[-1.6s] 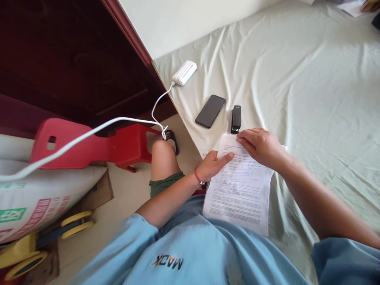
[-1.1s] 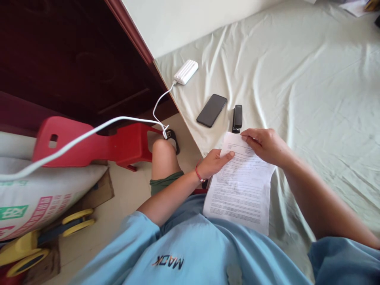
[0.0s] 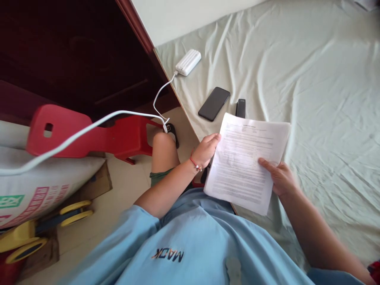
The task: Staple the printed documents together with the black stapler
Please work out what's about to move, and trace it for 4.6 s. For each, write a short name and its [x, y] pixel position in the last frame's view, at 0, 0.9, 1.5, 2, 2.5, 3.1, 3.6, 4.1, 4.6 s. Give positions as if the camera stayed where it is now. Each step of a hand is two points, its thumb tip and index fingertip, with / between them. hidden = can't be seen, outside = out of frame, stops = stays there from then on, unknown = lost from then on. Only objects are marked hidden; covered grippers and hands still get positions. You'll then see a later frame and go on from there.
stack of printed documents: [247, 162] [246, 174] [252, 174] [250, 175] [247, 177] [257, 168] [259, 170] [260, 171] [270, 173]
black smartphone: [214, 104] [214, 104] [214, 104] [214, 104] [214, 104] [214, 104] [215, 101] [217, 111] [215, 119]
left hand: [226, 134]/[227, 140] [230, 142]/[229, 148] [234, 143]/[236, 144] unknown
right hand: [258, 158]/[257, 157] [277, 99]/[276, 94] [232, 103]/[231, 99] [234, 107]/[231, 101] [315, 113]/[306, 109] [277, 161]/[274, 160] [282, 165]/[277, 163] [283, 167]/[279, 164] [293, 169]/[290, 166]

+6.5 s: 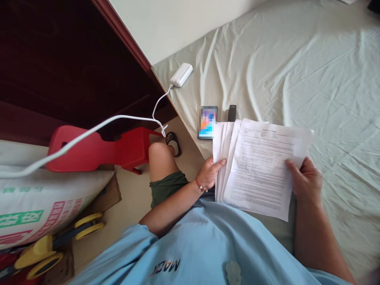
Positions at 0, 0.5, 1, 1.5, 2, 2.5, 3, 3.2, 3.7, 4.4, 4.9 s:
left hand: [230, 160]/[230, 158] [226, 156]/[228, 156] [227, 159]/[228, 157] [235, 165]/[239, 160] [211, 141]/[212, 140] [206, 128]/[204, 123] [209, 133]/[207, 129] [197, 128]/[196, 126] [206, 132]/[204, 125] stops

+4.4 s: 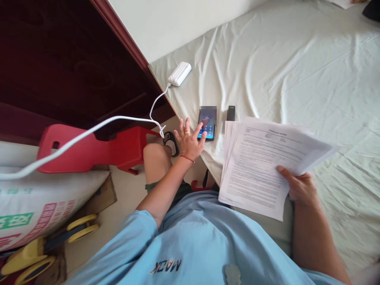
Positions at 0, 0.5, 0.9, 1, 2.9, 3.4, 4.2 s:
black smartphone: [207, 123] [207, 123] [207, 123] [207, 123] [197, 107] stops
left hand: [205, 132]/[202, 125] [205, 133]/[203, 125] [213, 135]/[200, 119] [216, 137]/[200, 119] [228, 155]/[225, 152] [221, 151]/[217, 145] [226, 154]/[220, 158]

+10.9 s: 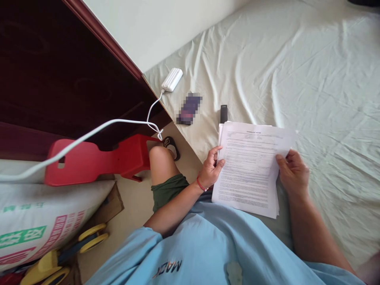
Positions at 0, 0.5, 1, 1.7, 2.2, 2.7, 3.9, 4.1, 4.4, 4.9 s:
stack of printed documents: [251, 168] [249, 169] [246, 170] [243, 167] [289, 93] [278, 129] [248, 172] [249, 174] [249, 176] [249, 178]
left hand: [225, 160]/[221, 147] [226, 157]/[221, 140] [231, 155]/[235, 153] [229, 148]/[231, 143] [247, 121]/[248, 108] [237, 139]/[234, 132] [237, 147]/[240, 148] [239, 148]/[241, 148] [238, 146]/[241, 150] [239, 144]/[241, 150]
right hand: [276, 155]/[279, 150] [269, 162]/[266, 160] [276, 139]/[294, 115] [248, 129]/[250, 113] [282, 133]/[290, 112] unknown

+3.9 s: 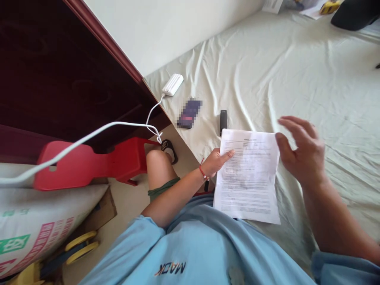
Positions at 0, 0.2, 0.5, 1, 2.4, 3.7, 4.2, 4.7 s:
stack of printed documents: [248, 175] [249, 177] [249, 179] [249, 181] [246, 175] [242, 170] [246, 173] [245, 167]
left hand: [237, 151]/[239, 152] [239, 152]/[240, 152] [239, 150]/[240, 154] [239, 148]/[240, 154] [234, 147]/[236, 149] [223, 151]/[224, 152] [223, 152]/[222, 154] [226, 150]/[223, 150]
right hand: [275, 136]/[275, 121] [244, 134]/[235, 126] [238, 134]/[236, 139] [238, 134]/[232, 136] [245, 131]/[247, 119] [257, 147]/[253, 152] [257, 147]/[257, 149] [263, 135]/[264, 131]

